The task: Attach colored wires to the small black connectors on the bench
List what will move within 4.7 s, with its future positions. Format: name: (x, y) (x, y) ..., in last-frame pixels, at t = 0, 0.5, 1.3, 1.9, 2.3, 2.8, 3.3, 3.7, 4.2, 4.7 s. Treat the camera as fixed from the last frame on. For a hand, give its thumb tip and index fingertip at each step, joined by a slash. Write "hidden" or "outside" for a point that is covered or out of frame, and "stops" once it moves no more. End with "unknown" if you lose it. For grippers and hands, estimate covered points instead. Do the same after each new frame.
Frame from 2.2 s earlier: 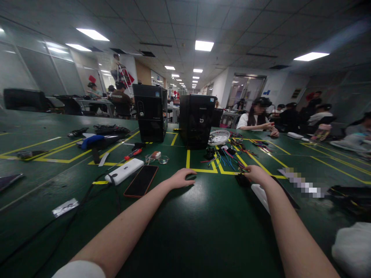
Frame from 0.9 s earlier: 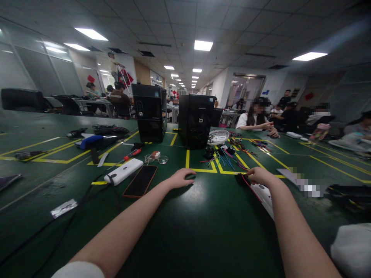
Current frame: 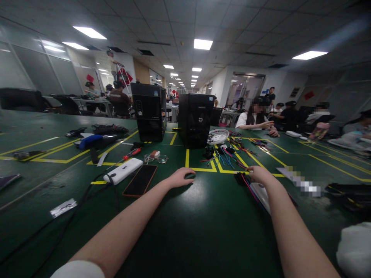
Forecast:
small black connector: (239, 178) (239, 178) (211, 176) (187, 177) (187, 176) (187, 175) (188, 175) (189, 175) (187, 172) (189, 175)
short red wire: (250, 189) (250, 189) hidden hidden hidden hidden hidden hidden (209, 182) (194, 184)
short blue wire: (255, 191) (255, 191) (239, 187) (218, 182) (218, 178) (216, 177) (217, 177) (218, 178) hidden hidden
left hand: (194, 181)/(197, 175) (194, 181)/(197, 175) (194, 182)/(196, 170) (192, 186)/(195, 171) (193, 183)/(194, 175) (193, 182)/(193, 175) (194, 182)/(194, 175) (194, 183)/(194, 174) (191, 176)/(190, 170) (192, 181)/(193, 173)
right hand: (251, 174)/(247, 171) (249, 176)/(244, 174) (211, 180)/(212, 169) (194, 181)/(189, 172) (195, 179)/(191, 176) (193, 177)/(191, 176) (194, 177)/(191, 176) (196, 174)/(193, 173) (191, 184)/(189, 184) (198, 176)/(196, 175)

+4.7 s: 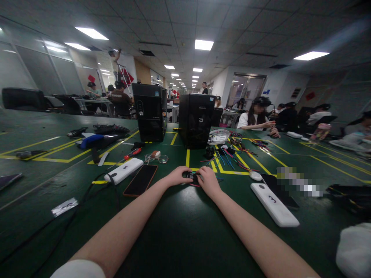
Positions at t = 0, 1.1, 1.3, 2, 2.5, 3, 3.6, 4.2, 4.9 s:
left hand: (193, 181)/(193, 173) (192, 180)/(193, 173) (191, 180)/(192, 173) (192, 177)/(193, 170) (193, 177)/(194, 171) (193, 177)/(194, 172) (194, 178)/(194, 172) (192, 176)/(192, 170) (189, 174)/(189, 169)
right hand: (199, 176)/(197, 175) (196, 178)/(194, 178) (191, 184)/(190, 184) (196, 173)/(194, 169) (195, 171)/(193, 169) (196, 171)/(194, 170) (195, 171)/(193, 170) (196, 170)/(193, 169) (188, 186)/(185, 180)

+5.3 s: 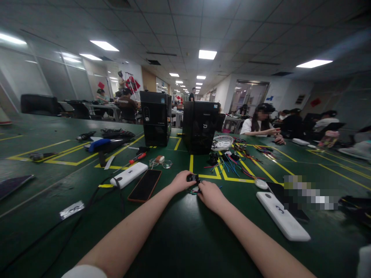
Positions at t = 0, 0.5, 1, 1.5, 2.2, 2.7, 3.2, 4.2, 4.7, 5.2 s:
small black connector: (193, 178) (194, 178) (194, 179) (195, 181) (247, 186) stops
short red wire: hidden hidden hidden hidden hidden hidden hidden hidden (254, 180) (255, 204)
left hand: (196, 182)/(194, 176) (197, 182)/(195, 177) (196, 183)/(195, 176) (199, 189)/(201, 174) (198, 185)/(201, 179) stops
right hand: (200, 193)/(199, 189) (203, 193)/(199, 190) (204, 190)/(200, 187) (203, 187)/(203, 183) (246, 182)/(253, 186) (253, 180)/(249, 178) (252, 180)/(248, 179) (257, 182)/(252, 181) (257, 187)/(255, 190) (252, 192)/(251, 196)

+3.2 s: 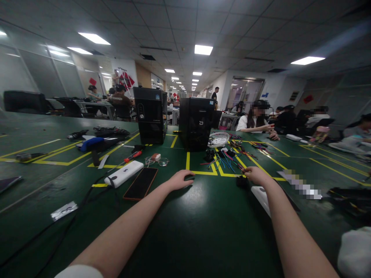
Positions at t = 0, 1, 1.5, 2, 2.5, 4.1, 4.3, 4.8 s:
small black connector: (242, 182) (242, 182) (242, 182) (242, 182) (242, 182) (234, 178) (208, 182) (188, 181)
short green wire: hidden (241, 190) (241, 190) (241, 190) (241, 190) (245, 196) (234, 188) (212, 184)
short red wire: hidden hidden (248, 175) (249, 198) (248, 197) hidden (234, 182) (213, 181)
left hand: (193, 182)/(196, 175) (193, 182)/(196, 175) (193, 182)/(196, 176) (193, 182)/(196, 175) (193, 182)/(196, 176) (194, 181)/(196, 176) (192, 175)/(194, 173) (188, 170)/(192, 170)
right hand: (246, 175)/(242, 174) (250, 177)/(246, 175) (251, 181)/(248, 185) (246, 186)/(245, 190) (252, 178)/(247, 177) (229, 175)/(236, 176) (205, 181)/(210, 172) (190, 185)/(187, 175)

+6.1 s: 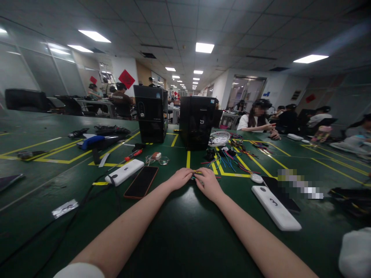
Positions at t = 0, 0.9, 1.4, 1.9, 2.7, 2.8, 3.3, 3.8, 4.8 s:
short green wire: hidden hidden hidden (216, 184) (197, 186) (197, 186) hidden hidden hidden
left hand: (192, 173)/(196, 172) (195, 183)/(197, 176) (194, 185)/(196, 177) unknown

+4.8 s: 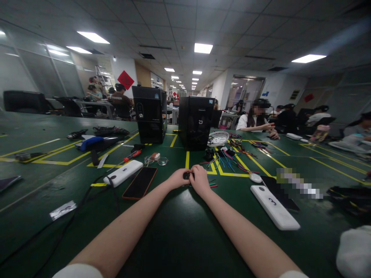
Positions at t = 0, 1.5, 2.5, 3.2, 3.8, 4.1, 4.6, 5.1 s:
small black connector: (187, 175) (188, 175) (186, 174) (213, 177) (235, 176) stops
right hand: (192, 174)/(190, 173) (199, 187)/(196, 186) (194, 179)/(197, 170) (213, 178)/(219, 175) (235, 174)/(239, 176) (241, 165)/(243, 165) (239, 172)/(237, 169) (237, 174)/(235, 171)

